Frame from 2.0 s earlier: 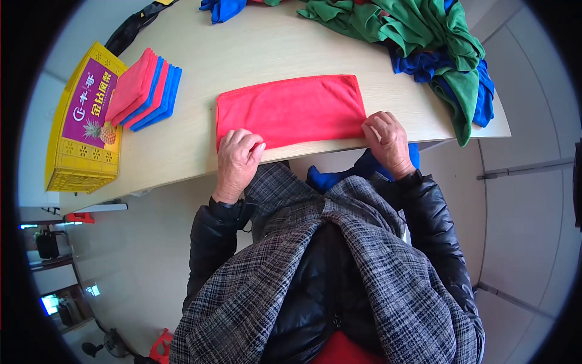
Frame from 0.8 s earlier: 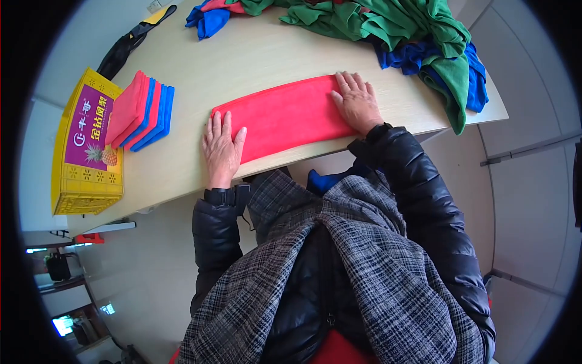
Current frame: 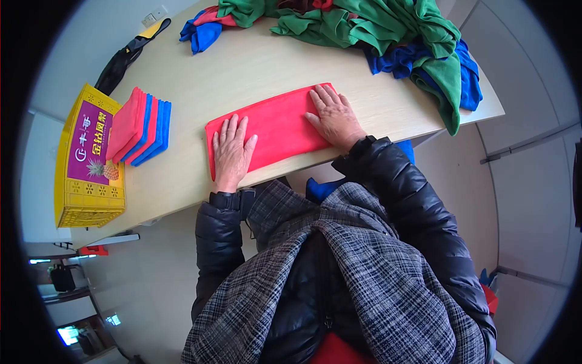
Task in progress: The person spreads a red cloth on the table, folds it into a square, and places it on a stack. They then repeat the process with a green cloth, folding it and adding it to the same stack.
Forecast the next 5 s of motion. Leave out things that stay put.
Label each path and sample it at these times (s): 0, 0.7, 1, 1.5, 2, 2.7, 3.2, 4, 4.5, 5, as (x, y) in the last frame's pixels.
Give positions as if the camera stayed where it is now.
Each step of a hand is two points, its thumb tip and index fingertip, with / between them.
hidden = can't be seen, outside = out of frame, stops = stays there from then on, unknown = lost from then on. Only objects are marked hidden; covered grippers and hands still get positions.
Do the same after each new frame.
red cloth: (277, 127) (269, 131) (272, 132) (273, 129) (270, 132) (275, 128) (270, 129) (258, 141) (254, 145) (256, 136)
left hand: (254, 138)/(242, 118) (235, 131)/(213, 120) (242, 135)/(218, 121) (281, 142)/(265, 121) (220, 156)/(205, 142) (242, 137)/(229, 120) (222, 137)/(206, 130) (201, 151)/(207, 144) (195, 154)/(204, 147) (202, 128)/(212, 121)

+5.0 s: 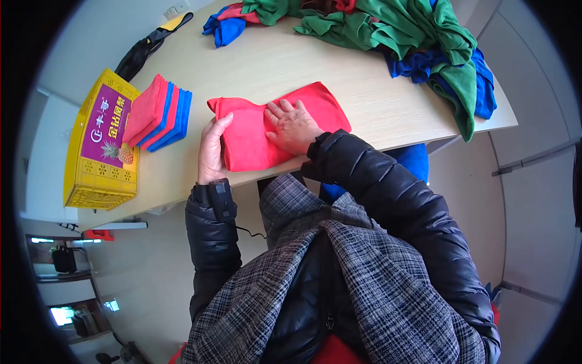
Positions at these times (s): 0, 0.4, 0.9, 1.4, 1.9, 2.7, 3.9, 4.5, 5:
red cloth: (277, 127) (303, 115) (324, 110) (313, 113) (315, 108) (305, 120) stops
left hand: (226, 115)/(235, 109) (273, 79)/(278, 82) (331, 93)/(326, 98) (284, 107)/(278, 103) (304, 137)/(290, 107) (287, 122)/(265, 98) (294, 144)/(285, 127) (292, 147)/(290, 132) (290, 152)/(287, 135)
right hand: (269, 133)/(268, 108) (292, 175)/(289, 146) (302, 176)/(291, 150) (308, 172)/(296, 149) (292, 132)/(290, 109) (304, 110)/(311, 87) (308, 108)/(314, 86) unknown

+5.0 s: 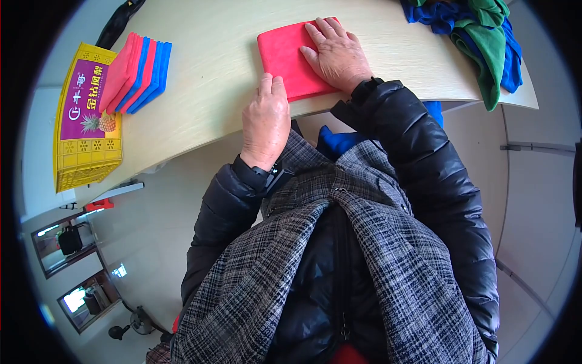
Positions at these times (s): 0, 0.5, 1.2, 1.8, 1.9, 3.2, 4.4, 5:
red cloth: (298, 60) (298, 60) (285, 51) (291, 48) (288, 50) (294, 53) (300, 58) (297, 46)
left hand: (278, 99)/(275, 78) (264, 87)/(262, 68) (302, 82)/(282, 53) (297, 68)/(278, 46) (288, 73)/(269, 50) (278, 81)/(257, 56) (287, 46)/(274, 26) (298, 68)/(284, 43)
right hand: (303, 46)/(310, 21) (302, 46)/(310, 22) (304, 49)/(305, 23) (306, 63)/(297, 37) (306, 60)/(297, 34) (319, 60)/(312, 34) (298, 41)/(308, 16) (287, 62)/(294, 33)

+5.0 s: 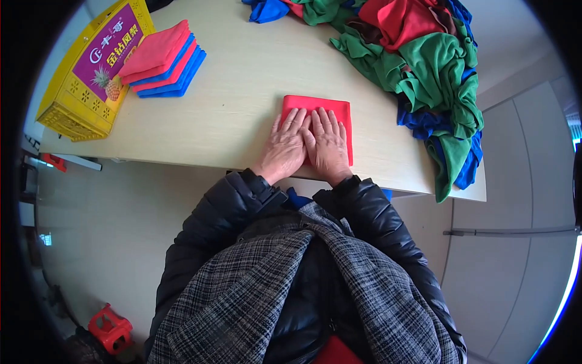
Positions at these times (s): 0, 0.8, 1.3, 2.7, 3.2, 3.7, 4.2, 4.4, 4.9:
red cloth: (316, 123) (309, 131) (309, 128) (309, 137) (294, 136) (294, 136) (294, 136) (294, 136) (304, 136)
left hand: (311, 140)/(309, 116) (301, 160)/(295, 131) (310, 139)/(303, 114) (301, 161)/(302, 140) outside outside outside (244, 281)/(331, 304) (300, 160)/(292, 131)
right hand: (306, 132)/(318, 111) (334, 143)/(343, 125) (303, 136)/(308, 112) (307, 135)/(315, 109) (293, 151)/(297, 125) unknown

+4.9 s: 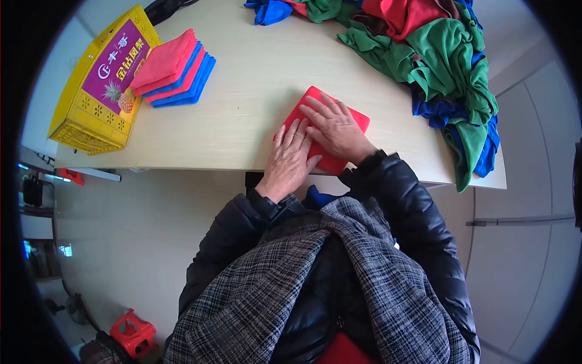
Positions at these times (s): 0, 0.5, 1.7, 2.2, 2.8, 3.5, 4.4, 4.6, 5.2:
red cloth: (321, 132) (320, 132) (141, 32) (164, 49) (168, 45) stops
green cloth: (478, 93) (478, 93) (478, 93) (478, 93) (478, 93) (481, 85) (346, 90) (339, 98) (316, 119)
left hand: (318, 156)/(309, 128) (313, 158)/(307, 129) (122, 34)/(128, 31) (141, 58)/(147, 56) (232, 114)/(232, 111) (275, 135)/(274, 135) (267, 143)/(264, 144) (280, 153)/(274, 150) (266, 86)/(257, 82)
right hand: (312, 129)/(307, 108) (323, 118)/(328, 95) (344, 153)/(348, 131) (346, 153)/(349, 130) (363, 146)/(362, 134) (482, 95)/(487, 94) (390, 19)/(379, 19) (373, 36)/(364, 36) (322, 81)/(319, 72)

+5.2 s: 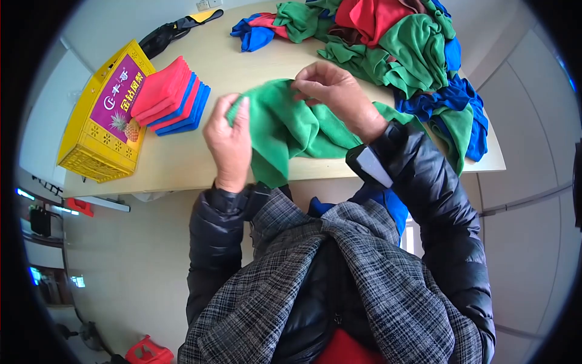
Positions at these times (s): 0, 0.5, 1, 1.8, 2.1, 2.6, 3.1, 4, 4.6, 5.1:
green cloth: (296, 126) (283, 130) (287, 133) (301, 122) (307, 121) (301, 138) (304, 143) (287, 134) (312, 142) (333, 84)
left hand: (249, 103)/(241, 100) (176, 83)/(181, 86) (135, 92)/(143, 89) (84, 123)/(91, 116) (113, 97)/(121, 92) (179, 86)/(177, 91) (295, 105)/(293, 107) (324, 139)/(322, 130) (293, 95)/(290, 93) (238, 12)/(234, 13)
right hand: (293, 91)/(291, 85) (337, 129)/(336, 123) (387, 146)/(387, 141) (460, 107)/(453, 102) (450, 79)/(444, 83) (398, 75)/(398, 78) (325, 108)/(323, 111) (327, 126)/(324, 127) (348, 150)/(344, 146) (443, 80)/(435, 69)

